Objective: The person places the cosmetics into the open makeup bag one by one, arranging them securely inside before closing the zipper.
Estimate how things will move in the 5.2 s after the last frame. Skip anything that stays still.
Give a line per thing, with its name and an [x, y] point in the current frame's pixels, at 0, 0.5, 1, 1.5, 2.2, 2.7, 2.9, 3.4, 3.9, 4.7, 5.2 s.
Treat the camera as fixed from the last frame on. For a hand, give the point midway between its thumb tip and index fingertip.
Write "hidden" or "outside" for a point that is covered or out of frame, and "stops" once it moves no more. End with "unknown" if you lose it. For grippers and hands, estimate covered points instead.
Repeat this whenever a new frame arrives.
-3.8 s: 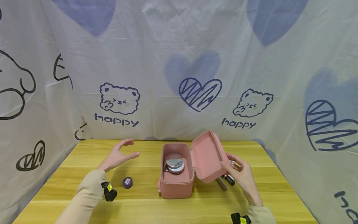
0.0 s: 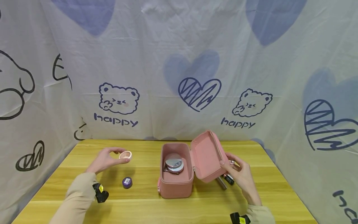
small round peach concealer pot: [125, 156] [143, 150] [157, 148] [168, 147] [176, 149] [182, 150] [183, 155] [184, 169] [183, 175] stops
left hand: [129, 153] [146, 149] [160, 147] [170, 145] [177, 147] [183, 148] [183, 154] [183, 163] [180, 153] [134, 166] [130, 180]

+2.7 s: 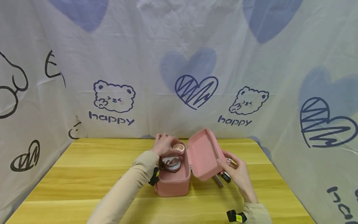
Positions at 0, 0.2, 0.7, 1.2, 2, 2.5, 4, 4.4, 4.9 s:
small round peach concealer pot: [178, 149] [180, 154] [181, 167] [180, 173] stops
small purple jar: [123, 182] [123, 182] [123, 182] [123, 182] [123, 182] [123, 181] [137, 163] [145, 155] [157, 149]
left hand: [180, 147] [180, 152] [180, 161] [177, 152] [131, 165] [126, 179] [140, 161] [147, 154] [158, 147]

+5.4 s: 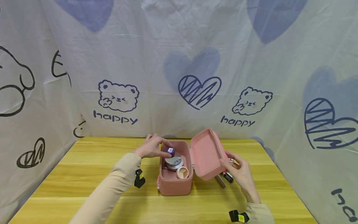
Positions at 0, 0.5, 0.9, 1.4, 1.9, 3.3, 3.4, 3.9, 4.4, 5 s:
small purple jar: [171, 152] [177, 154] [180, 152] [183, 154] [182, 155] [180, 154] [179, 154] [176, 154] [174, 154] [169, 154]
left hand: [171, 150] [177, 152] [180, 151] [182, 146] [176, 141] [162, 141] [161, 142] [159, 144] [156, 146] [153, 150]
right hand: [218, 154] [219, 154] [219, 154] [219, 154] [219, 154] [219, 150] [219, 150] [218, 147] [222, 146] [203, 164]

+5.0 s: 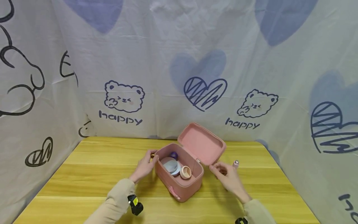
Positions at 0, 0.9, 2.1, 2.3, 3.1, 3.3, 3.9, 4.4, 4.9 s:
small round peach concealer pot: [186, 172] [185, 171] [185, 169] [184, 169] [184, 168] [184, 169] [184, 168] [183, 167] [181, 166]
small purple jar: [174, 156] [168, 158] [163, 163] [162, 165] [162, 168] [162, 170] [164, 172] [167, 174] hidden
left hand: [158, 151] [157, 155] [158, 157] [158, 155] [159, 156] [160, 158] [161, 161] [163, 165] [165, 168]
right hand: [208, 166] [198, 165] [200, 158] [201, 158] [203, 157] [205, 158] [204, 161] [202, 161] [199, 159]

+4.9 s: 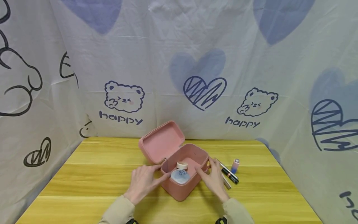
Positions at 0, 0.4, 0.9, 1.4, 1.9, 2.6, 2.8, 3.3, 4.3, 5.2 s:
left hand: [165, 168] [167, 164] [157, 147] [146, 142] [144, 144] [145, 150] stops
right hand: [199, 158] [199, 157] [199, 155] [199, 154] [198, 152] [198, 151] [197, 151] [197, 150] [210, 154] [214, 168]

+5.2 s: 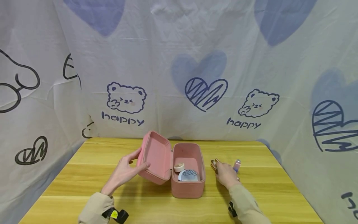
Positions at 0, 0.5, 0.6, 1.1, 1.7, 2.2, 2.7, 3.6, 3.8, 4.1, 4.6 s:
slim rose-gold cosmetic pen: [216, 165] [216, 166] [215, 166] [213, 158] [210, 153] [205, 142] [195, 142] [192, 155] [191, 157] [190, 159] [188, 168]
right hand: [215, 169] [213, 167] [213, 166] [208, 152] [209, 143] [204, 132] [190, 132] [185, 146] [184, 148] [185, 149] [187, 147]

